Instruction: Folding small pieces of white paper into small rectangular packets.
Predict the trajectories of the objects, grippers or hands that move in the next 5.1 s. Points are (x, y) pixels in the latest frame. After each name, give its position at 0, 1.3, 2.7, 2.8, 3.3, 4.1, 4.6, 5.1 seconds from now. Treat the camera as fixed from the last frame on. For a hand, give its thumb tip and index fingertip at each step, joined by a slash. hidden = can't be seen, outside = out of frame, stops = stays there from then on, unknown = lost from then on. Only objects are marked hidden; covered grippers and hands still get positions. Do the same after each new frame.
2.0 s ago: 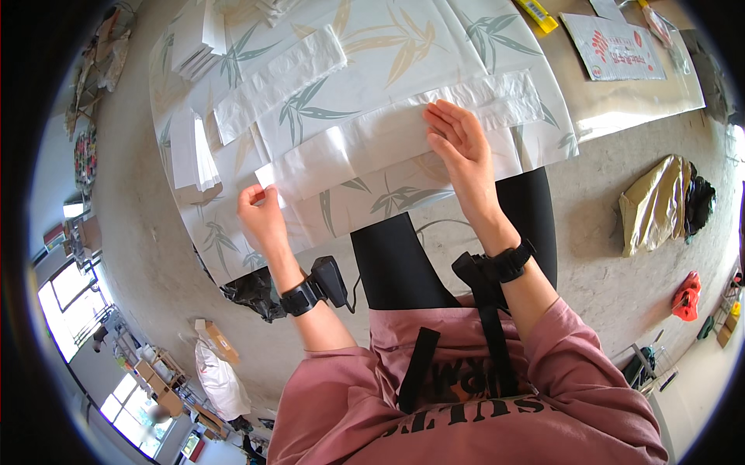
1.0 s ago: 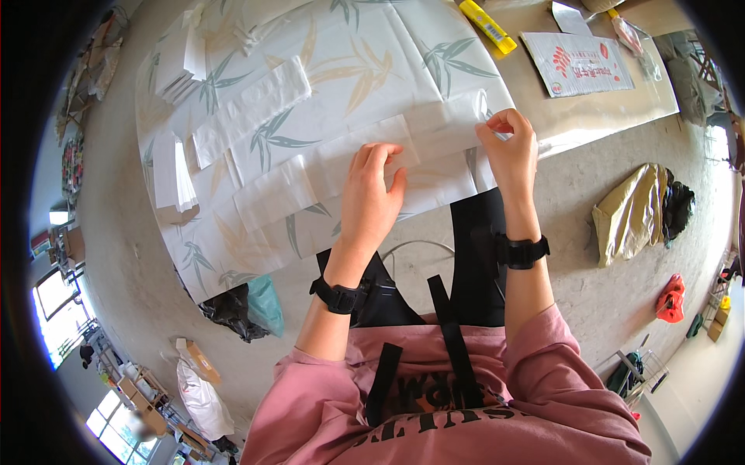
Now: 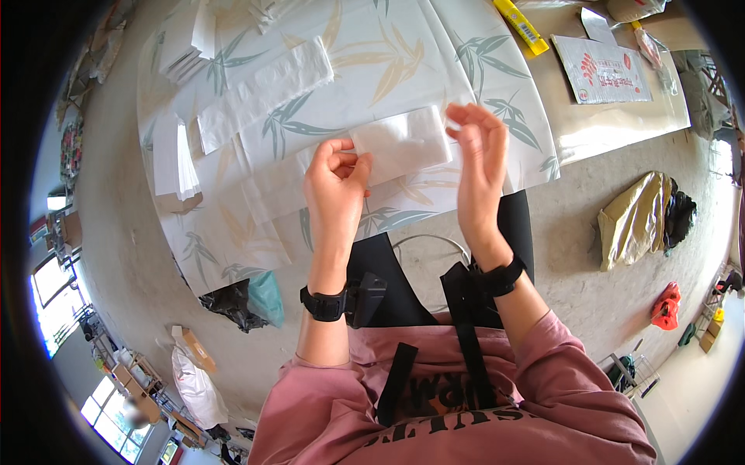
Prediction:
long translucent white paper strip: (355, 159) (336, 167) (392, 156) (377, 167) (353, 151) (346, 165) (394, 144) (417, 139)
left hand: (368, 156)/(358, 147) (421, 176)/(394, 131) (416, 149)/(368, 109) (317, 155)/(280, 145) (281, 176)/(266, 186) (333, 205)/(313, 198) (319, 187)/(301, 179) (338, 179)/(340, 175)
right hand: (460, 128)/(468, 109) (476, 97)/(455, 72) (521, 99)/(483, 83) (537, 97)/(492, 77) (486, 185)/(451, 172) (312, 206)/(329, 159) (460, 117)/(445, 97) (496, 115)/(485, 107)

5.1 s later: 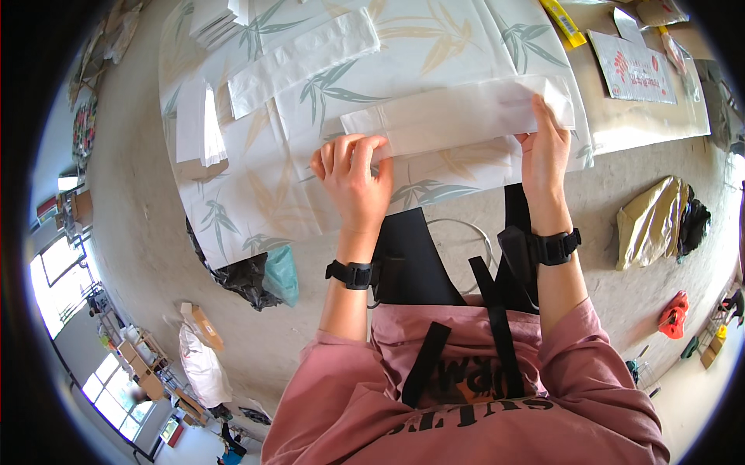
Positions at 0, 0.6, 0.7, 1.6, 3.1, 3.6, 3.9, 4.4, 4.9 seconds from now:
long translucent white paper strip: (460, 115) (464, 117) (464, 117) (462, 116) (456, 119) (477, 110) (469, 113) stops
left hand: (377, 150)/(382, 144) (381, 160)/(392, 144) (382, 159)/(392, 144) (377, 159)/(387, 142) (374, 142)/(361, 147) (431, 145)/(423, 144) (432, 150)/(418, 139) (399, 134)/(377, 128) (396, 135)/(378, 127)
right hand: (538, 99)/(526, 90) (541, 103)/(535, 104) (541, 102)/(535, 103) (530, 106)/(532, 107) (443, 96)/(445, 77) (467, 118)/(470, 113) (470, 116)/(487, 88) (478, 114)/(494, 85) (474, 121)/(493, 88)

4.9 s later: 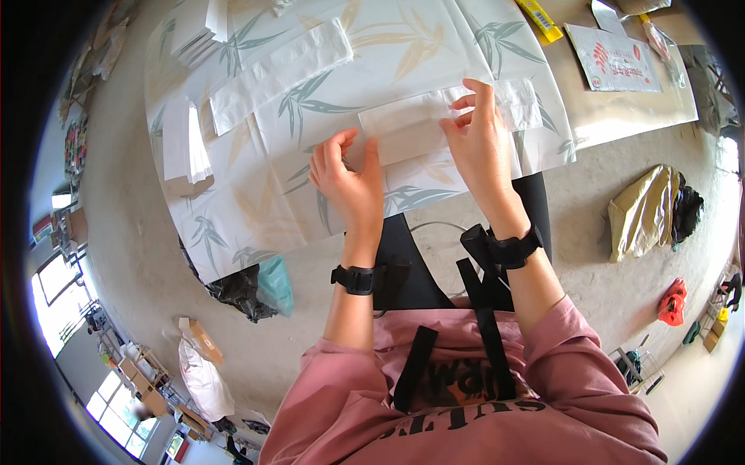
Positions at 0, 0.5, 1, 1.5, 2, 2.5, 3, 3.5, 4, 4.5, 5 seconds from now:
thin white paper strip: (281, 73) (281, 73) (281, 73) (281, 73) (281, 73) (274, 76) (274, 76) (261, 79) (271, 177) (370, 229) (370, 230)
left hand: (375, 142)/(356, 136) (373, 145)/(359, 126) (423, 157)/(393, 112) (413, 150)/(373, 108) (321, 77)/(315, 69) (331, 57)/(328, 56) (340, 54)/(326, 53) (297, 43)/(290, 47) (277, 221)/(263, 214) (412, 246)/(409, 237) (420, 252)/(416, 236)
right hand: (451, 124)/(468, 89) (447, 104)/(442, 86) (464, 103)/(429, 90) (468, 103)/(436, 89) (529, 263)/(514, 263) (526, 245)/(513, 251) (524, 246)/(511, 252) (524, 244)/(512, 249) (474, 274)/(463, 267) (432, 251)/(431, 240) (440, 250)/(442, 243)

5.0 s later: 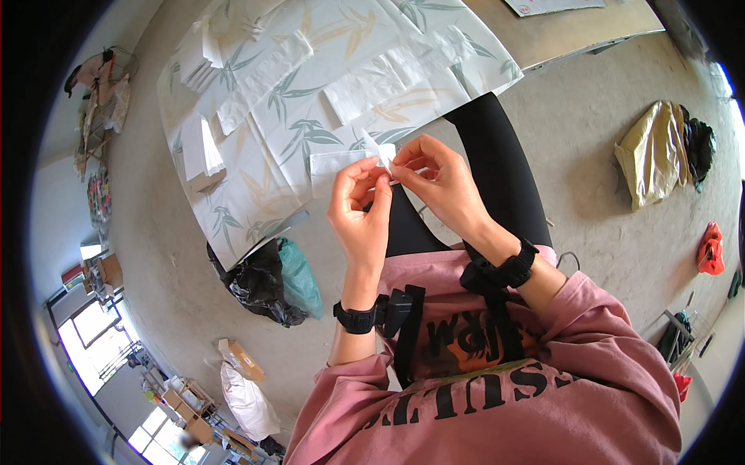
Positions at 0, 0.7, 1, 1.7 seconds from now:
left hand: (383, 177)/(375, 162) (398, 175)/(394, 163) (402, 180)/(402, 167) (392, 180)/(395, 171)
right hand: (398, 168)/(402, 165) (413, 176)/(412, 172) stops

